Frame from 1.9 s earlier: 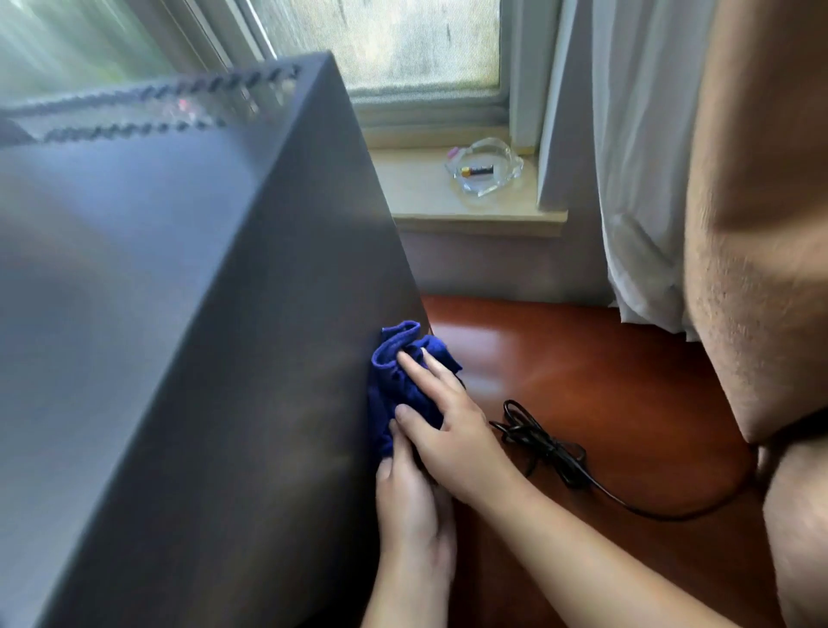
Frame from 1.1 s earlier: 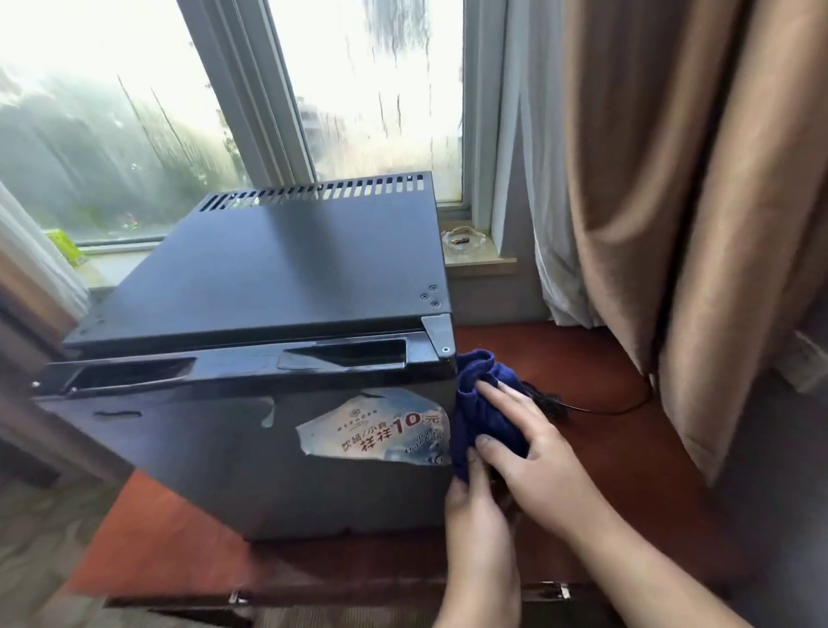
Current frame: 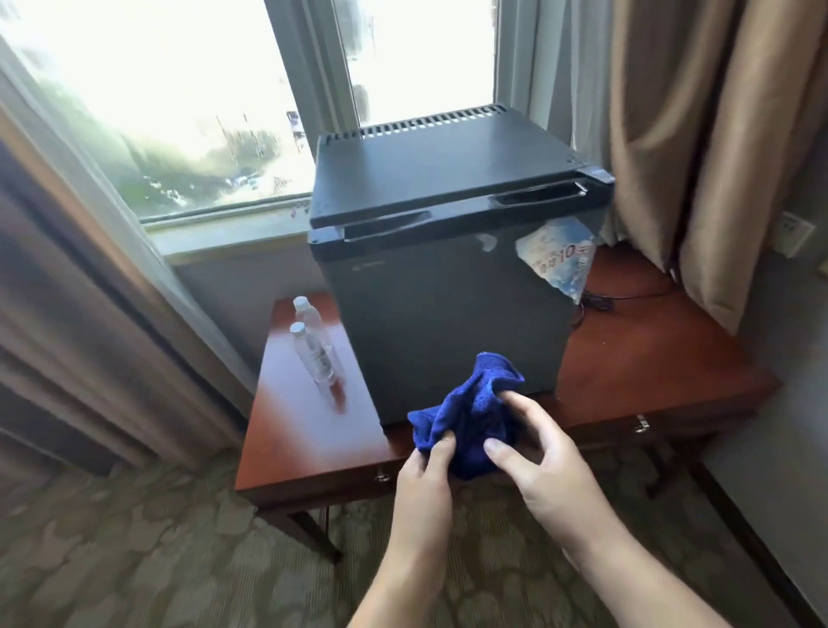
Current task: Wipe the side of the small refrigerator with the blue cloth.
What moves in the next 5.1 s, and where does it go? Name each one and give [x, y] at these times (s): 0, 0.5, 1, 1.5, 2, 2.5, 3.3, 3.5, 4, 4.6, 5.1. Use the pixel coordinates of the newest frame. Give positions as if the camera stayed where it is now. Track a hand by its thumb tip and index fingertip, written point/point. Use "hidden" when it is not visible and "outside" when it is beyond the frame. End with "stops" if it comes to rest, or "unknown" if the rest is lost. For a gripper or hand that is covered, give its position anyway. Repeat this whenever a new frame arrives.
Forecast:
blue cloth: [468, 417] [273, 449] [331, 402] [356, 382] [307, 263] [289, 209] [302, 142] [306, 143] [318, 222] [317, 272] [326, 197]
left hand: [444, 439]/[462, 429] [250, 456]/[262, 445] [312, 400]/[326, 397] [356, 368]/[357, 378] [309, 247]/[311, 272] [287, 188]/[299, 222] [296, 135]/[308, 142] [307, 154]/[310, 144] [318, 212]/[320, 205] [305, 252]/[320, 242] [315, 195]/[325, 183]
right hand: [482, 443]/[485, 399] [300, 465]/[302, 442] [334, 421]/[340, 410] [358, 390]/[364, 394] [303, 261]/[315, 261] [278, 207]/[290, 215] [310, 128]/[303, 150] [302, 143]/[294, 149] [317, 235]/[318, 236] [325, 295]/[323, 292] [323, 203]/[328, 204]

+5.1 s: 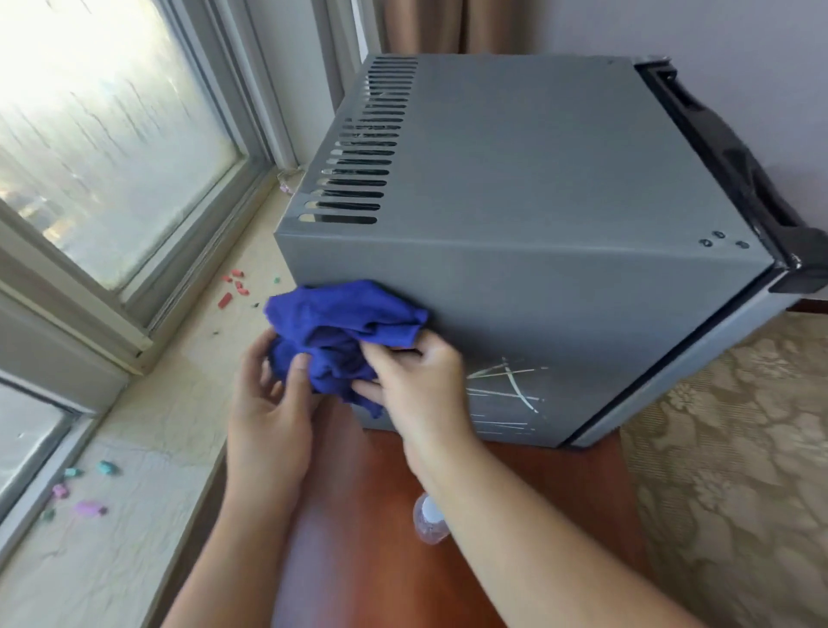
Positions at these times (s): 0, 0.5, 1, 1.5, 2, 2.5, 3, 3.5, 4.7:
blue cloth: [342, 334] [416, 378] [638, 404] [532, 398] [371, 417] [464, 428] [600, 443] [514, 443] [552, 415]
left hand: [304, 358]/[288, 326] [391, 389]/[387, 371] [608, 406]/[593, 389] [491, 405]/[488, 385] [357, 415]/[351, 403] [442, 436]/[453, 434] [568, 440]/[581, 440] [483, 440]/[480, 441] [570, 423]/[551, 418]
right hand: [363, 343]/[365, 338] [456, 385]/[455, 376] [660, 413]/[655, 396] [532, 415]/[534, 398] [386, 422]/[392, 413] [489, 435]/[489, 428] [611, 443]/[606, 434] [523, 452]/[514, 432] [579, 412]/[564, 407]

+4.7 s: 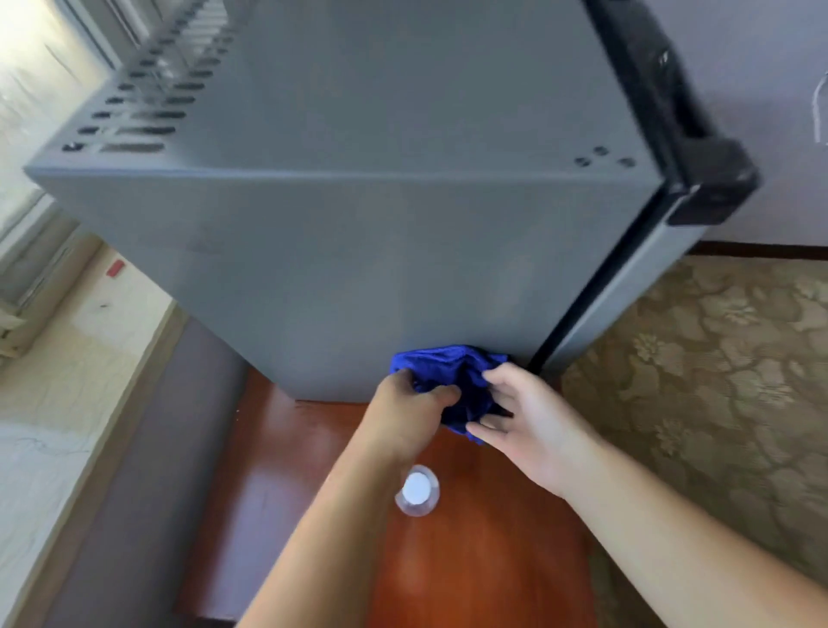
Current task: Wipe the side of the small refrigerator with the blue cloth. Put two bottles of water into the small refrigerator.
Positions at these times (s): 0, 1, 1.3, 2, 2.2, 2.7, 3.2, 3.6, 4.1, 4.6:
blue cloth: [453, 382] [387, 398] [384, 437] [376, 445] stops
clear water bottle with white cap: [350, 492] [350, 492] [350, 492] [476, 560] [667, 567] outside [711, 613] [719, 560] outside outside
clear water bottle with white cap: [417, 489] [417, 489] [417, 489] [485, 522] [656, 498] outside [718, 463] [725, 432] outside outside
small refrigerator door: [679, 175] [679, 175] [679, 175] [679, 175] [679, 175] [679, 175] [665, 179] [660, 165] [790, 191] [820, 150]
left hand: [469, 390]/[459, 385] [355, 421]/[354, 378] [350, 463]/[331, 412] [441, 501]/[488, 533] [660, 478]/[639, 510] outside [724, 378]/[675, 449] [679, 354]/[663, 421] outside outside
right hand: [488, 377]/[475, 372] [406, 395]/[398, 396] [404, 471]/[422, 435] [496, 477]/[492, 496] [664, 435]/[642, 459] outside/[771, 414] [767, 236]/[725, 188] [703, 260]/[682, 186] outside outside

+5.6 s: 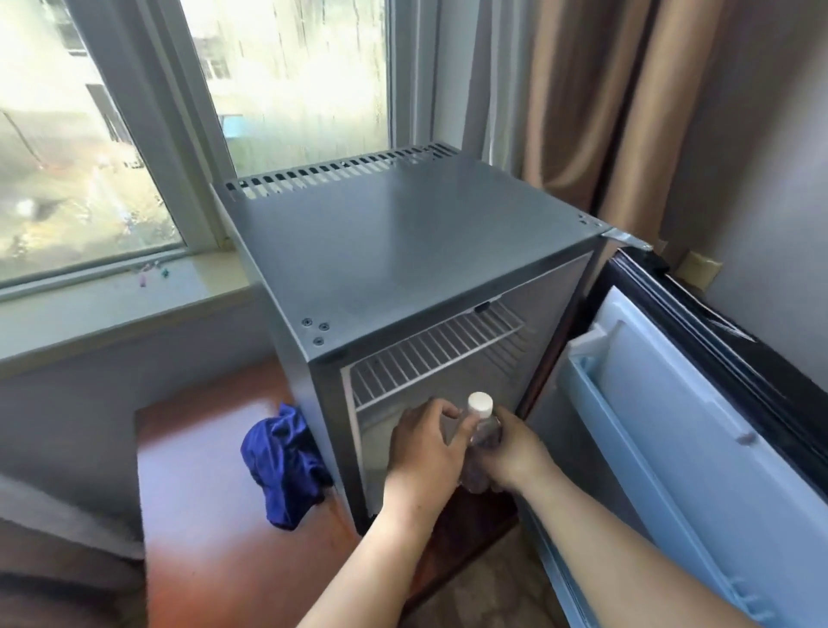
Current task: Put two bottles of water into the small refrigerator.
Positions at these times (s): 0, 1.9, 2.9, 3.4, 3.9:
clear water bottle with white cap: hidden [388, 388] [509, 596] [509, 596] hidden
clear water bottle with white cap: [480, 444] [420, 372] [567, 613] [567, 613] hidden
small refrigerator door: [679, 453] [679, 453] outside outside outside
left hand: [475, 409]/[460, 417] [410, 405]/[365, 402] outside unknown
right hand: [462, 445]/[471, 427] [415, 394]/[437, 352] outside outside outside

